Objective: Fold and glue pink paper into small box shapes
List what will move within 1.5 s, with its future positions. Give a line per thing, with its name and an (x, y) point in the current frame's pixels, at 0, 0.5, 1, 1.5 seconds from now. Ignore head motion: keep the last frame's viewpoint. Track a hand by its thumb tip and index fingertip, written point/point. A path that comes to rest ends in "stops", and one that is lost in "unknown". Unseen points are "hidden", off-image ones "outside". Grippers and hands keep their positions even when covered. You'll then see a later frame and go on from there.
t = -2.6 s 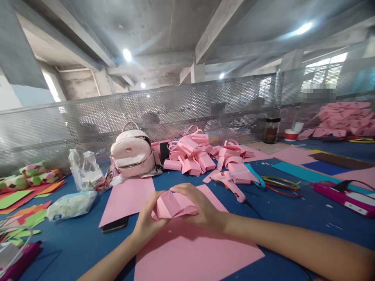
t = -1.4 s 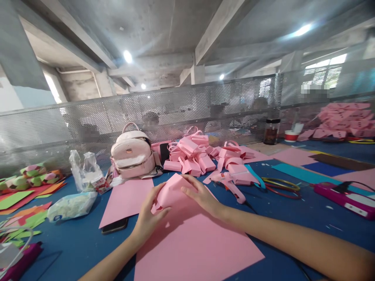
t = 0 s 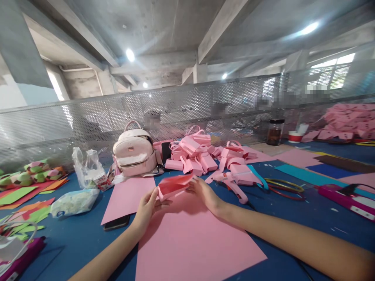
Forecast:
partly folded pink paper box: (175, 187) (180, 204) (192, 225) (190, 218)
left hand: (159, 188)/(167, 193) (160, 187)/(170, 190) (177, 212)/(185, 210) (178, 225)/(186, 210)

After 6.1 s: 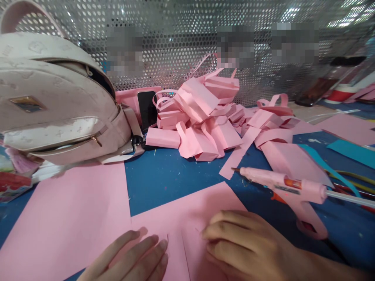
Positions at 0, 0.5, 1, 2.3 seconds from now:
partly folded pink paper box: (185, 258) (183, 258) (179, 255) (181, 271)
right hand: (216, 242)/(210, 260) (218, 244)/(210, 261) (217, 265)/(195, 262) (210, 268)/(183, 254)

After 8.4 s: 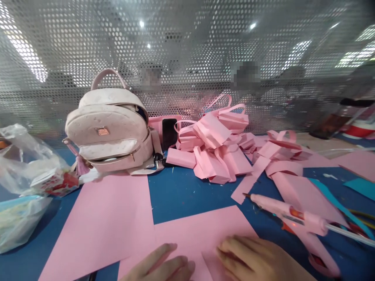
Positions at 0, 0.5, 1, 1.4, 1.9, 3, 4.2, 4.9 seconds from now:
partly folded pink paper box: hidden (202, 267) outside outside outside outside outside outside

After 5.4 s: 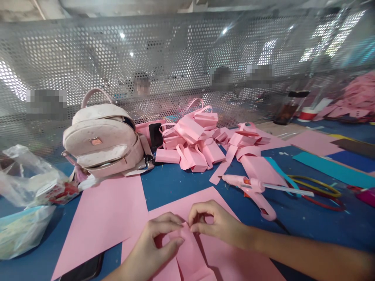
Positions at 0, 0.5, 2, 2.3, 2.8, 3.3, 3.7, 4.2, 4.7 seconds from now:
partly folded pink paper box: (190, 255) (192, 249) (190, 250) (190, 248) (190, 250) (189, 251) (188, 256) (189, 265) (186, 260)
left hand: (182, 238)/(190, 242) (180, 222)/(186, 227) (181, 230)/(188, 236) (176, 222)/(172, 234) (178, 223)/(172, 237) (179, 227)/(176, 235) (184, 234)/(180, 241) (185, 231)/(182, 241) (178, 221)/(173, 232)
right hand: (187, 230)/(190, 230) (189, 231)/(182, 212) (187, 233)/(183, 228) (187, 227)/(185, 223) (187, 227)/(182, 225) (186, 224)/(187, 229) (190, 236)/(196, 241) (190, 234)/(205, 239) (188, 219)/(195, 224)

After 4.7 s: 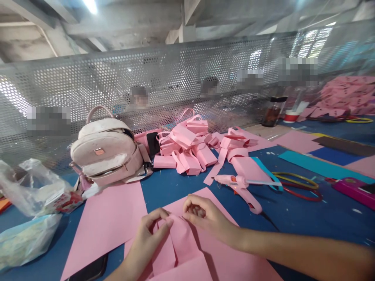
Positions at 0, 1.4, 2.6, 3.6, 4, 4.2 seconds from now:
partly folded pink paper box: (180, 250) (181, 244) (184, 249) (189, 252) (185, 247) (186, 251)
left hand: (172, 217)/(169, 228) (167, 218)/(167, 225) (175, 224)/(174, 226) (178, 226)/(171, 234) (173, 221)/(172, 226) (177, 224)/(174, 232)
right hand: (182, 214)/(188, 218) (181, 226)/(183, 220) (182, 226)/(186, 229) (183, 229)/(190, 231) (180, 224)/(187, 227) (178, 226)/(188, 229)

